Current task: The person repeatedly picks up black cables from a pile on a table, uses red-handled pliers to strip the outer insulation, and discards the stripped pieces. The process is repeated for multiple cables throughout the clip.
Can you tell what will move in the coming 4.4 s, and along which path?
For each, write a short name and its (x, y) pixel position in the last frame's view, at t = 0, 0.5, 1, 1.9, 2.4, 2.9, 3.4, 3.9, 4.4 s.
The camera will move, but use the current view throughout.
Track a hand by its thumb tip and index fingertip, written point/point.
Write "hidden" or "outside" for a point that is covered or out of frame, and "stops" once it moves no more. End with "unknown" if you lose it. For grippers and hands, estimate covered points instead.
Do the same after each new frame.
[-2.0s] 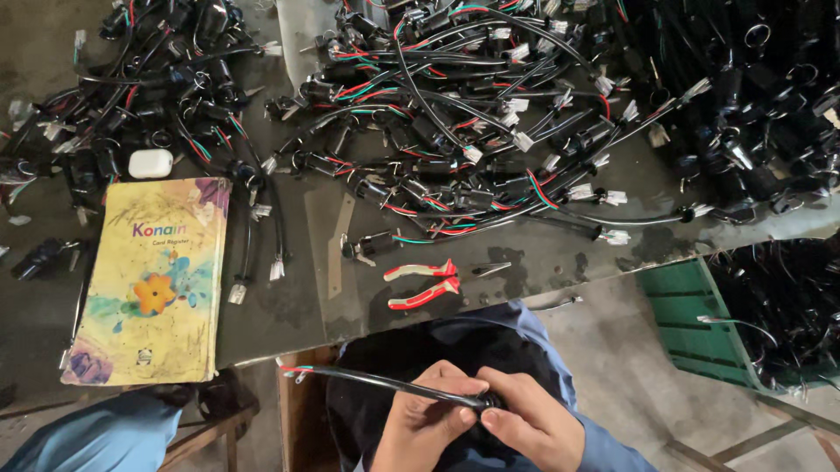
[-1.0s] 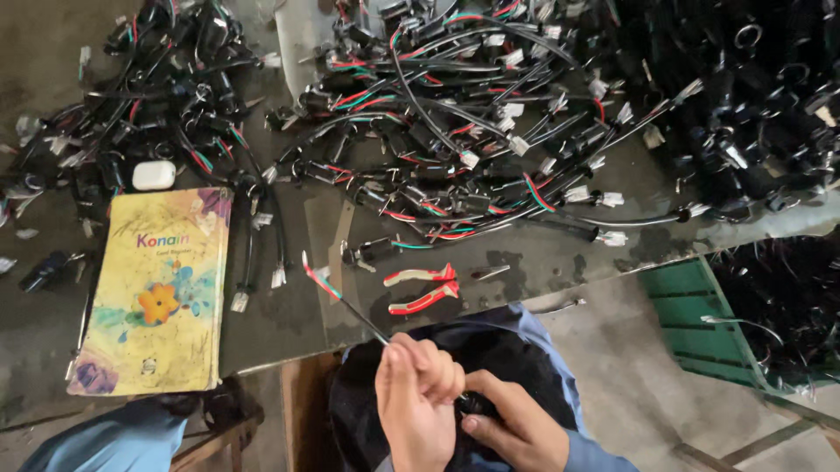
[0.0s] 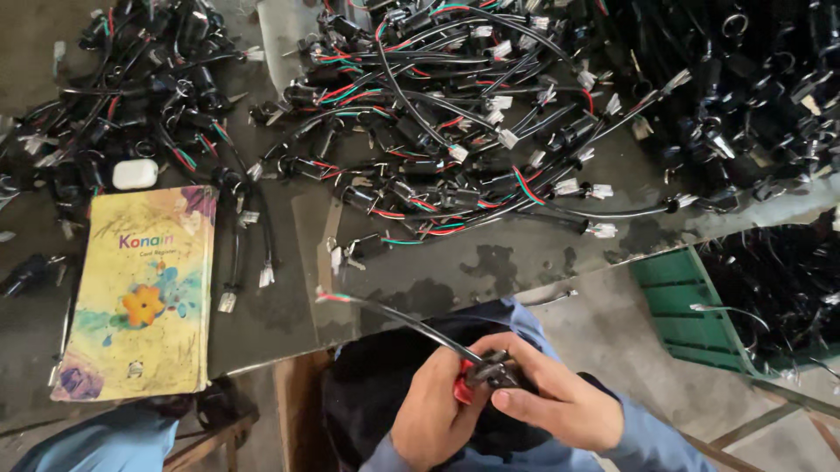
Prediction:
red-handled pliers: (470, 380) (461, 384) (466, 375) (434, 351) (425, 282) (412, 286) stops
black cable with key switch: (430, 333) (427, 315) (425, 314) hidden hidden hidden hidden hidden hidden
black cable with key switch: hidden hidden hidden hidden hidden (475, 361) (369, 373) (452, 382) (455, 384)
black cable with key switch: hidden hidden hidden hidden hidden (515, 315) (511, 306) (468, 211) (434, 182)
left hand: (482, 388)/(471, 362) (470, 396)/(452, 380) (479, 384)/(466, 367) (435, 361)/(420, 347) (442, 319)/(420, 276) (442, 369)/(442, 349) (363, 427)/(380, 406) (445, 429)/(450, 413) (439, 423)/(453, 416)
right hand: (493, 398)/(473, 355) (483, 372)/(475, 341) (480, 371)/(485, 343) (633, 239)/(642, 220) (618, 241)/(624, 235) (558, 313)/(568, 269) (535, 302)/(525, 287) (477, 248)/(462, 196) (479, 247)/(479, 209)

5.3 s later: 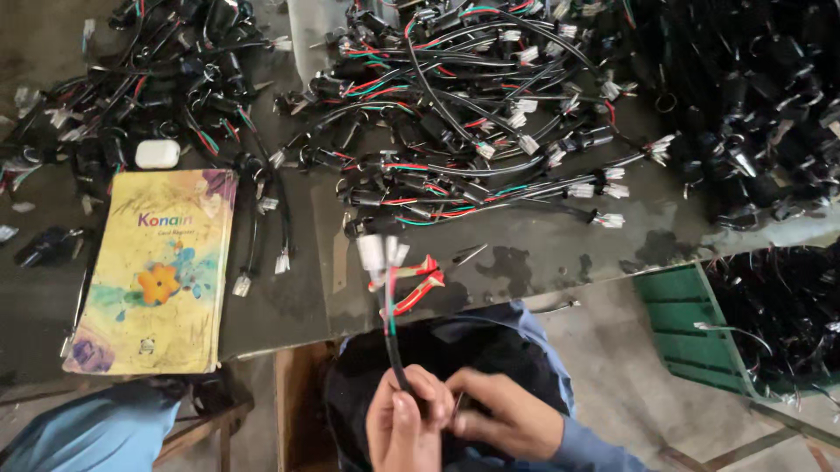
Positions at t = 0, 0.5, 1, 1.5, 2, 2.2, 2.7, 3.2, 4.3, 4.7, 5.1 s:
red-handled pliers: (427, 278) (427, 278) (427, 278) (427, 278) (427, 278) (427, 278) (427, 278) (427, 278) (485, 381) (464, 382) (467, 379)
black cable with key switch: (396, 362) (434, 368) (373, 372) (396, 363) (418, 365) (412, 366) (398, 374) (410, 371) (458, 330) (440, 310) (435, 308)
left hand: (402, 401)/(431, 399) (421, 400)/(442, 398) (361, 409)/(398, 406) (430, 394)/(415, 365) (453, 404)/(437, 390) (446, 405)/(437, 386) (464, 404)/(462, 382) (465, 415)/(470, 395) (497, 388)/(493, 365) (466, 400)/(459, 369) (472, 392)/(456, 381)
right hand: (456, 416)/(448, 392) (453, 422)/(445, 401) (453, 412)/(445, 386) (456, 421)/(450, 380) (455, 424)/(447, 384) (458, 414)/(452, 375) (466, 419)/(466, 388) (484, 419)/(471, 388) (519, 403)/(497, 362) (493, 377)/(486, 341) (496, 364)/(489, 333)

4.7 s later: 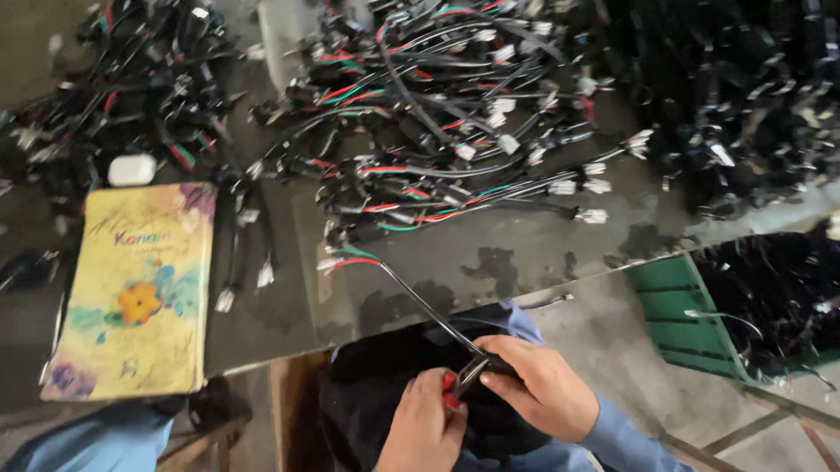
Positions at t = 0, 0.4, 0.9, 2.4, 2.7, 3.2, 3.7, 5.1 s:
red-handled pliers: (458, 385) (461, 382) (464, 377) (424, 246) stops
black cable with key switch: (440, 173) (440, 173) (440, 173) (464, 137) (496, 361) (491, 376) (358, 372) (387, 361)
left hand: (460, 404)/(452, 373) (466, 396)/(450, 385) (484, 386)/(470, 366) (448, 159)/(444, 151) (458, 379)/(465, 375) (473, 400)/(471, 395) (365, 404)/(401, 399) (447, 408)/(423, 374)
right hand: (486, 381)/(477, 344) (488, 367)/(481, 336) (484, 376)/(489, 347) (465, 425)/(469, 412) (564, 329)/(520, 318) (548, 305)/(522, 319) (445, 410)/(449, 381) (457, 413)/(452, 376)

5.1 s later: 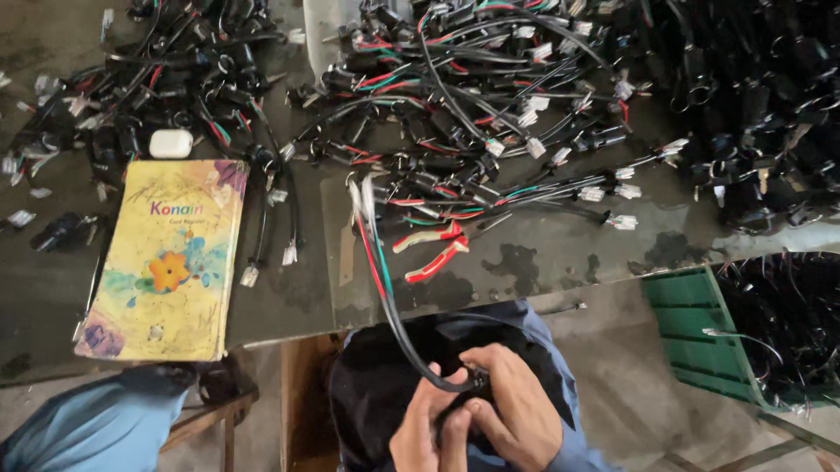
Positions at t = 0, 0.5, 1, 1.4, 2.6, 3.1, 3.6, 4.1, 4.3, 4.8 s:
red-handled pliers: (450, 241) (450, 241) (450, 241) (456, 321) (468, 376) (476, 374) (472, 381) (464, 263) (453, 242) (453, 242)
black cable with key switch: (407, 347) (407, 345) (450, 343) (510, 273) (433, 307) (445, 315) (435, 330) hidden hidden hidden
black cable with key switch: (545, 187) (545, 187) (545, 187) (545, 187) (545, 187) (545, 187) (545, 187) (545, 187) (545, 187) (508, 336)
left hand: (464, 397)/(443, 363) (480, 407)/(483, 377) (519, 408)/(508, 366) (467, 341)/(459, 324) (474, 389)/(459, 376) (496, 387)/(482, 369) (481, 391)/(469, 372) (473, 287)/(461, 242) (493, 210)/(512, 156) (472, 365)/(471, 323)
right hand: (474, 404)/(470, 367) (487, 408)/(482, 383) (548, 427)/(518, 384) (528, 354)/(528, 320) (497, 362)/(490, 330) (499, 376)/(502, 342) (494, 386)/(496, 356) (629, 298)/(677, 265) (497, 371)/(503, 351) (473, 404)/(456, 383)

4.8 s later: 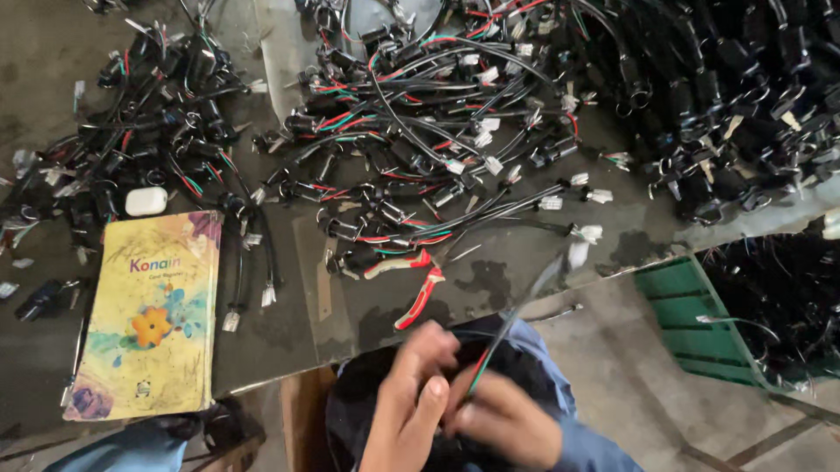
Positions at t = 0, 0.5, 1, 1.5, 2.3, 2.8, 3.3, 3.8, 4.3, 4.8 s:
black cable with key switch: (491, 351) (499, 393) (448, 384) (376, 379) (456, 438) (379, 434) (380, 394) (407, 406) (397, 416) (400, 415)
left hand: (453, 384)/(450, 342) (476, 417)/(482, 411) (450, 408)/(462, 415) (396, 408)/(421, 403) (449, 441)/(459, 444) (383, 448)/(416, 450) (435, 409)/(409, 380) (455, 428)/(436, 395) (472, 442)/(453, 401) (465, 453)/(469, 427)
right hand: (460, 423)/(442, 403) (485, 386)/(470, 382) (487, 398)/(482, 374) (455, 433)/(451, 411) (461, 455)/(455, 417) (460, 440)/(444, 420) (467, 427)/(465, 395) (470, 442)/(467, 400) (473, 447)/(468, 406) (488, 449)/(479, 410)

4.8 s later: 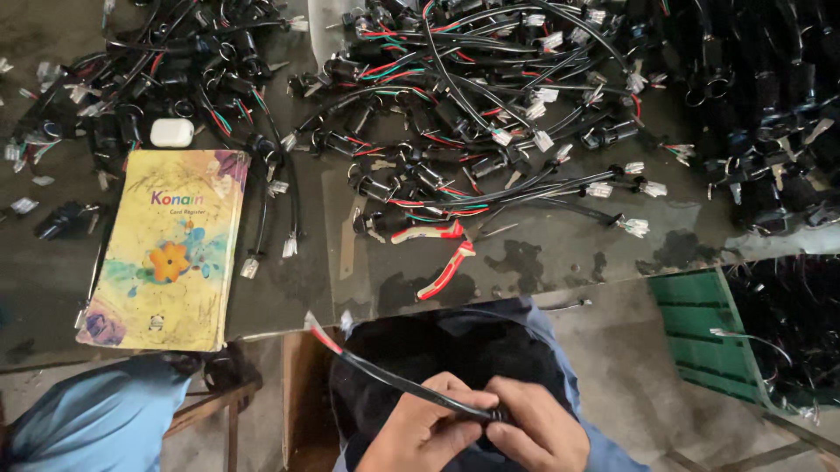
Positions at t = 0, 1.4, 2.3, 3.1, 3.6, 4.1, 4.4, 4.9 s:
red-handled pliers: (457, 243) (477, 372) (479, 373) (468, 390) (480, 241) stops
black cable with key switch: (409, 388) (439, 323) (443, 303) (442, 329) hidden hidden hidden hidden
black cable with key switch: hidden hidden hidden hidden hidden (522, 362) (523, 380) (392, 377)
left hand: (474, 434)/(481, 409) (485, 389)/(477, 365) (484, 390)/(469, 366) (474, 391)/(464, 375) (493, 217)/(485, 188) (477, 385)/(480, 372) (494, 416)/(493, 392) (401, 412)/(435, 411)
right hand: (497, 432)/(492, 393) (502, 384)/(492, 340) (499, 368)/(504, 335) (503, 377)/(507, 349) (514, 379)/(530, 356) (560, 345)/(534, 329) (541, 347)/(520, 355) (467, 414)/(467, 381)

